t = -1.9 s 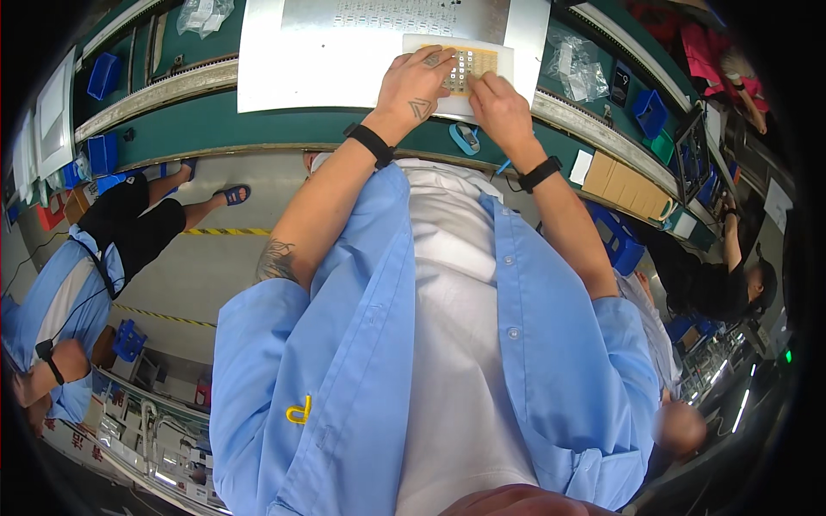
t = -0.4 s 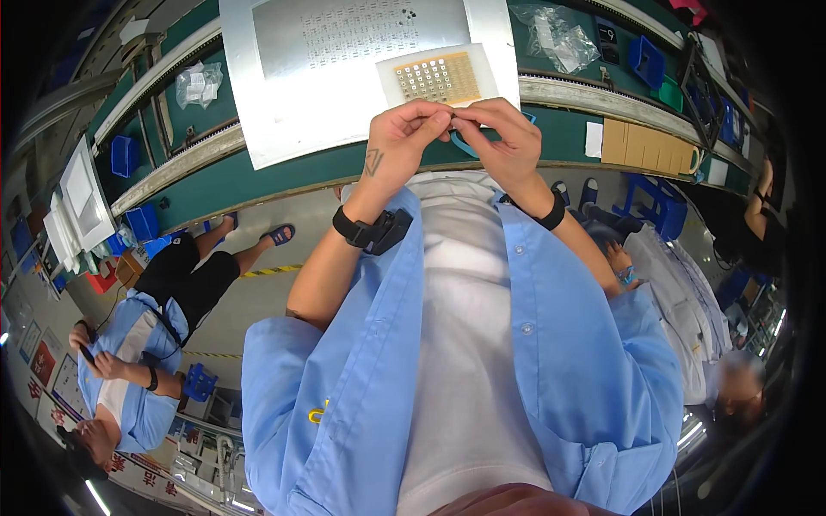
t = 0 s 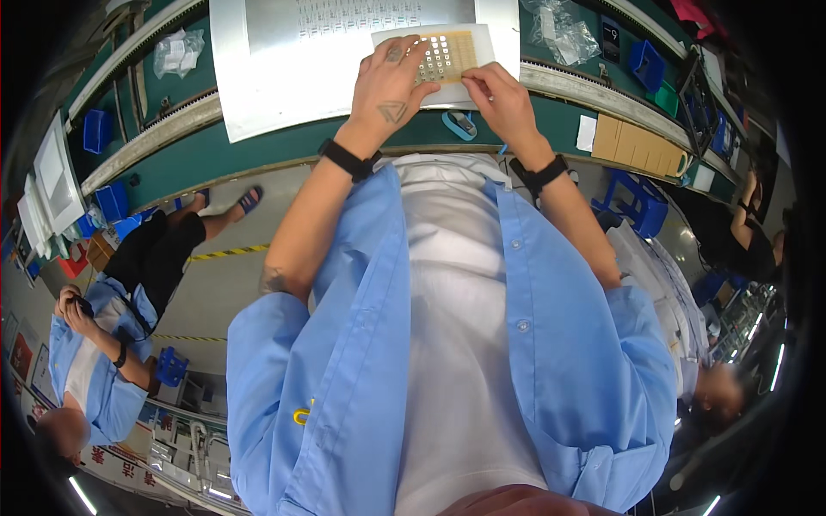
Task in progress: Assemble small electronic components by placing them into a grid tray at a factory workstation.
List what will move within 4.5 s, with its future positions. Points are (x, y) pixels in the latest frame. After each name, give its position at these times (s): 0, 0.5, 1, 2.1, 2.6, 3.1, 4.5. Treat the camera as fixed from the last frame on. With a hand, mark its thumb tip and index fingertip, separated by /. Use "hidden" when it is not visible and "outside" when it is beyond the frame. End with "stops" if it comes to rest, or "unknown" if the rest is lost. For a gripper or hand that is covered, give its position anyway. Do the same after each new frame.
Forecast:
right hand: (468, 81)/(468, 75) (457, 74)/(457, 68) (456, 74)/(457, 67) (457, 72)/(458, 65) (459, 71)/(458, 65) (458, 73)/(457, 66) outside

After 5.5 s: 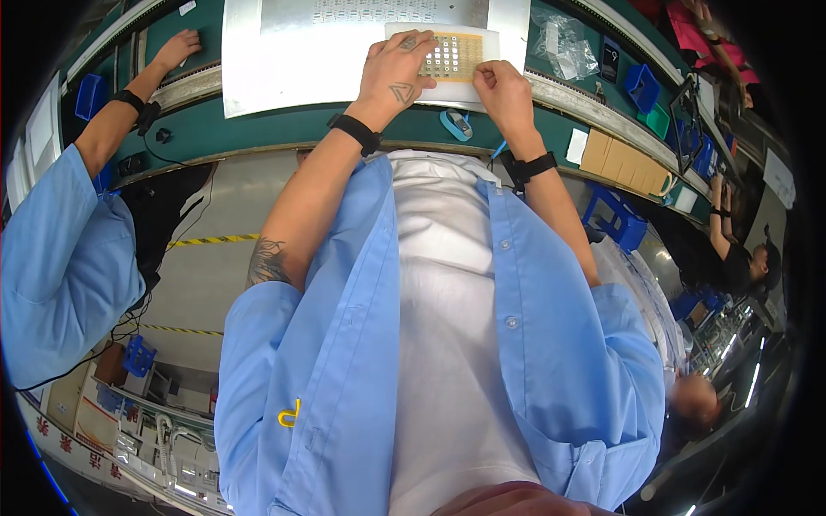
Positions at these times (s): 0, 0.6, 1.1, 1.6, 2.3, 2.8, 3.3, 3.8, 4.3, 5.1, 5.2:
small dark electronic component: (475, 70) (460, 75) (458, 74) (458, 74) (458, 73) hidden hidden hidden hidden hidden hidden
small dark electronic component: hidden hidden hidden hidden hidden hidden (447, 2) (473, 32) (465, 38) stops
right hand: (478, 74)/(478, 68) (463, 79)/(463, 73) (460, 80)/(460, 73) (462, 79)/(462, 72) (464, 77)/(463, 71) (463, 88)/(458, 77) (458, 2)/outside (472, 34)/(475, 26) (471, 43)/(469, 35) stops

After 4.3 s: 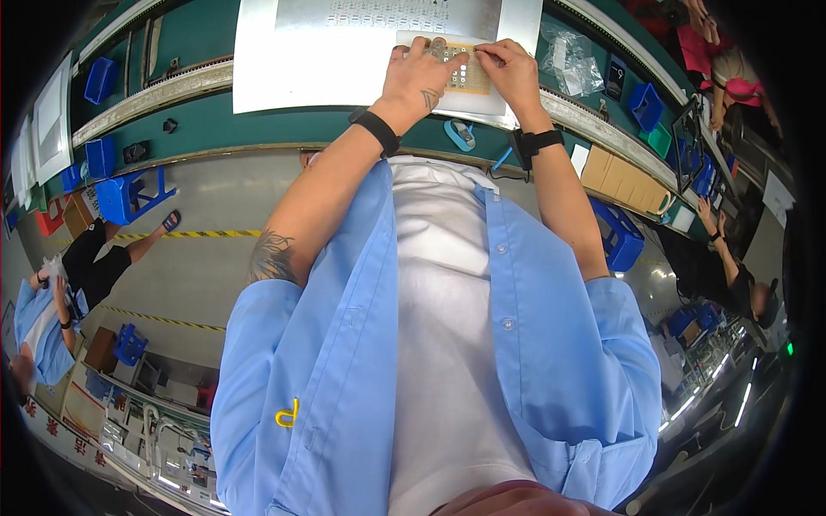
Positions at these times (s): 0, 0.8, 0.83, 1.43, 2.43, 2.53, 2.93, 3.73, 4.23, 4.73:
small dark electronic component: hidden hidden hidden hidden (501, 35) (502, 53) (473, 75) (479, 75) (480, 51) (481, 50)
left hand: (434, 83)/(466, 54) (435, 84)/(467, 53) (435, 84)/(467, 53) (435, 84)/(466, 53) (442, 81)/(474, 59) (449, 81)/(475, 63) (467, 77)/(469, 74) (474, 72)/(475, 62) (458, 92)/(468, 57) unknown
right hand: (479, 54)/(478, 46) (478, 52)/(477, 45) (478, 52)/(477, 46) (484, 51)/(479, 37) (501, 36)/(503, 33) (499, 56)/(503, 52) (473, 81)/(477, 75) (479, 83)/(478, 73) (484, 53)/(485, 47) (486, 53)/(484, 48)

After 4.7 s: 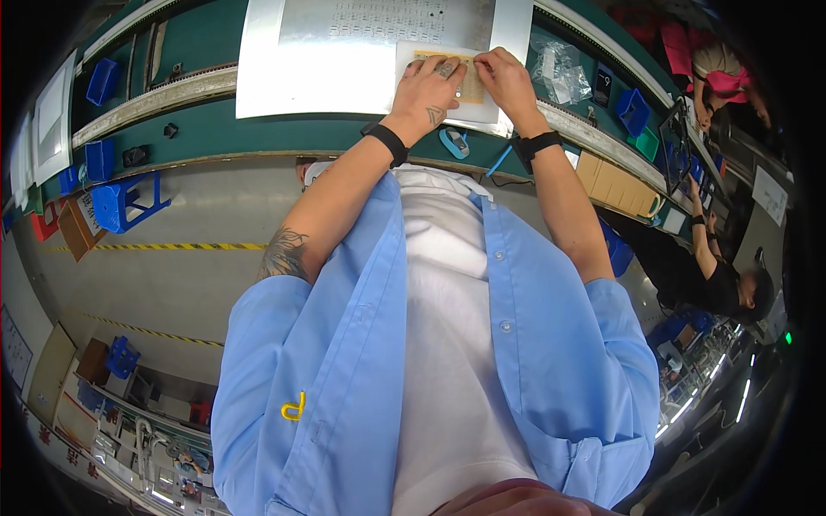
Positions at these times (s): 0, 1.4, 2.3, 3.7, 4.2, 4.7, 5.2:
small dark electronic component: hidden (489, 65) (481, 63) (489, 70) (475, 96) (467, 66) (466, 65)
right hand: (478, 64)/(476, 59) (489, 70)/(490, 63) (486, 65)/(485, 59) (491, 73)/(492, 66) (476, 104)/(477, 96) (472, 70)/(472, 64) (469, 72)/(470, 67)

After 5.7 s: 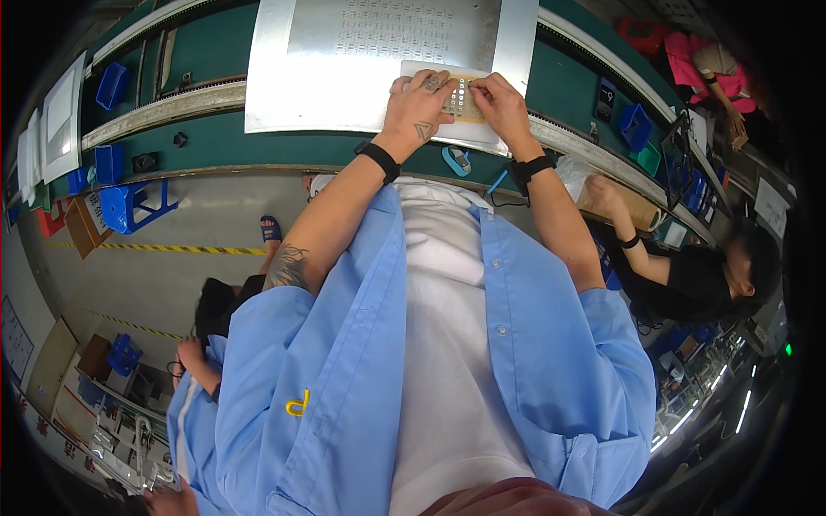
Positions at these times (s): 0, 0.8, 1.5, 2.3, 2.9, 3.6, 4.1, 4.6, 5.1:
small dark electronic component: hidden hidden hidden hidden hidden (495, 124) (507, 90) (474, 86) (471, 83)
left hand: (450, 118)/(455, 84) (440, 119)/(448, 82) (449, 115)/(454, 80) (451, 113)/(456, 81) (482, 116)/(483, 103) (485, 130)/(490, 115) (461, 112)/(465, 90) (445, 116)/(454, 92) (445, 116)/(455, 93)
right hand: (473, 90)/(474, 85) (466, 86)/(465, 85) (475, 84)/(473, 80) (472, 84)/(479, 84) (491, 103)/(483, 96) (499, 129)/(500, 116) (507, 92)/(506, 86) (479, 89)/(481, 82) (476, 87)/(477, 82)

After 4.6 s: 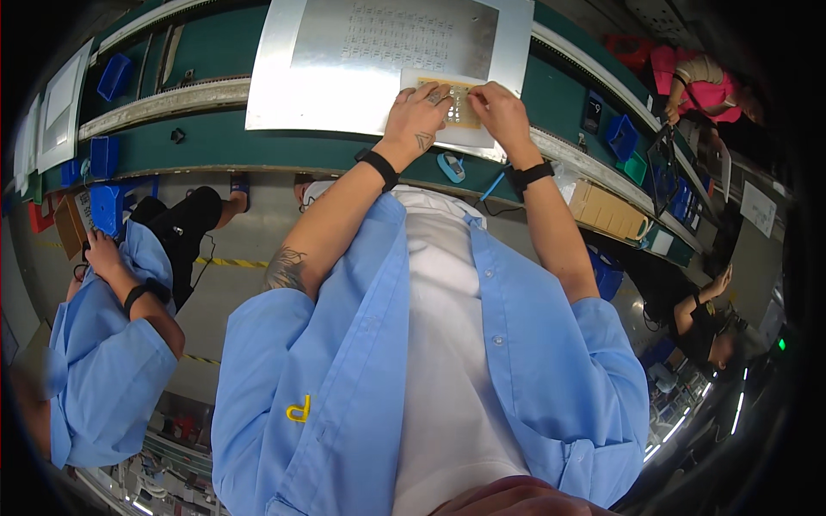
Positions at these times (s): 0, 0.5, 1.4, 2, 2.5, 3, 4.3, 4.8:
small dark electronic component: hidden hidden hidden (480, 25) (472, 115) hidden (471, 122) (479, 97)
left hand: (440, 123)/(449, 99) (440, 122)/(450, 100) (437, 119)/(447, 98) (437, 123)/(446, 103) (446, 119)/(452, 105) (468, 105)/(469, 106) (466, 125)/(469, 122) (452, 121)/(460, 95)
right hand: (473, 96)/(475, 90) (470, 95)/(472, 90) (489, 68)/(487, 56) (478, 28)/(479, 22) (472, 115)/(475, 113) (474, 107)/(474, 97) (473, 128)/(475, 121) (483, 103)/(484, 97)

